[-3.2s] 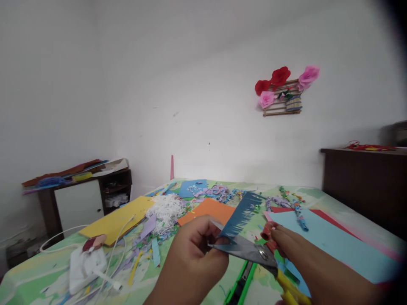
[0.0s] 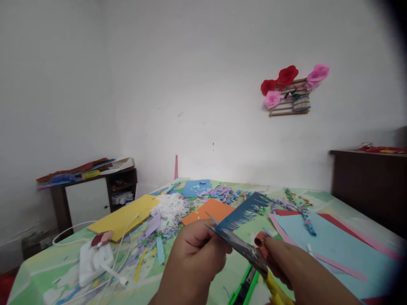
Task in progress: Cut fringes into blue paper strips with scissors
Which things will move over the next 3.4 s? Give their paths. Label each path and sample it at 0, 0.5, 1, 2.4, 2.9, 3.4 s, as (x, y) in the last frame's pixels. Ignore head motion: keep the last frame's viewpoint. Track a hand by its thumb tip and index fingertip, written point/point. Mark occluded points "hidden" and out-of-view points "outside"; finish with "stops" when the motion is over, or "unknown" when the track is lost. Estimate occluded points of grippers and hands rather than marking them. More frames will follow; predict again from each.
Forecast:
scissors with red and yellow handles: (256, 257) (250, 251) (256, 251) (264, 257) (266, 255) (269, 253)
fringed blue paper strip: (242, 213) (237, 208) (243, 211) (250, 219) (257, 235) (252, 218)
left hand: (231, 233)/(229, 251) (219, 236)/(217, 248) (225, 228)/(221, 262) (231, 235)/(230, 272) (233, 238)/(226, 278) (234, 237)/(234, 256)
right hand: (266, 293)/(253, 257) (254, 291)/(242, 247) (255, 281)/(249, 243) (270, 288)/(264, 234) unknown

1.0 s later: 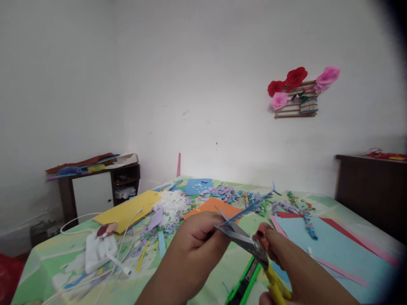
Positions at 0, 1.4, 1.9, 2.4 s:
scissors with red and yellow handles: (258, 249) (266, 255) (268, 253) (270, 252)
fringed blue paper strip: (248, 208) (254, 216) (261, 231) (257, 215)
left hand: (230, 224)/(225, 255) (236, 230)/(234, 265) (238, 233)/(230, 269) (239, 232)/(238, 251)
right hand: (256, 277)/(251, 241) (270, 286)/(267, 232) unknown

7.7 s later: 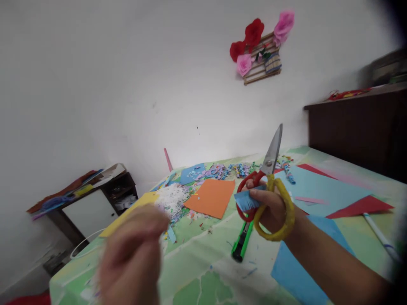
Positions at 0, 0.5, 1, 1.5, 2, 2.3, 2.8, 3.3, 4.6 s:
scissors with red and yellow handles: (268, 165) (257, 173) (257, 184) (259, 200) (255, 203) (255, 204) (252, 207) (251, 207) (255, 205)
fringed blue paper strip: (248, 200) (252, 211) (222, 208) (212, 205) (209, 206) (208, 207) (203, 212) (207, 214) (210, 216)
right hand: (246, 187)/(249, 186) (249, 194)/(248, 206) (246, 200)/(250, 192) (259, 215)/(257, 194) (255, 223)/(251, 198) (258, 220)/(252, 197) (255, 222)/(248, 202) (255, 222)/(249, 204) (263, 218)/(253, 199)

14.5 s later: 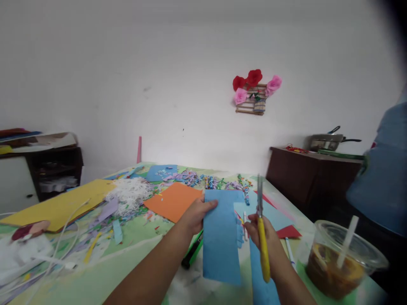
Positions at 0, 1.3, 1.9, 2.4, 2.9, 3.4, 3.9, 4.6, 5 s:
scissors with red and yellow handles: (260, 212) (239, 229) (243, 231) (245, 237) (244, 234) (278, 216) (326, 258) (327, 257) (257, 218)
blue paper sheet: (221, 236) (217, 232) (220, 235) (221, 245) (222, 241) (133, 254) (135, 250) stops
small blue paper piece: hidden hidden hidden hidden hidden (235, 224) (235, 224) (238, 222) (227, 215)
left hand: (219, 200)/(223, 199) (222, 200)/(225, 207) (224, 206)/(223, 216) (227, 209)/(227, 220) (228, 211)/(227, 216) (159, 219)/(159, 217) unknown
right hand: (246, 220)/(244, 216) (226, 237)/(226, 222) (226, 239)/(228, 218) (232, 247)/(228, 221) (227, 240)/(224, 231) (258, 229)/(250, 224) (317, 272)/(304, 267) (306, 265)/(297, 256) (244, 226)/(243, 221)

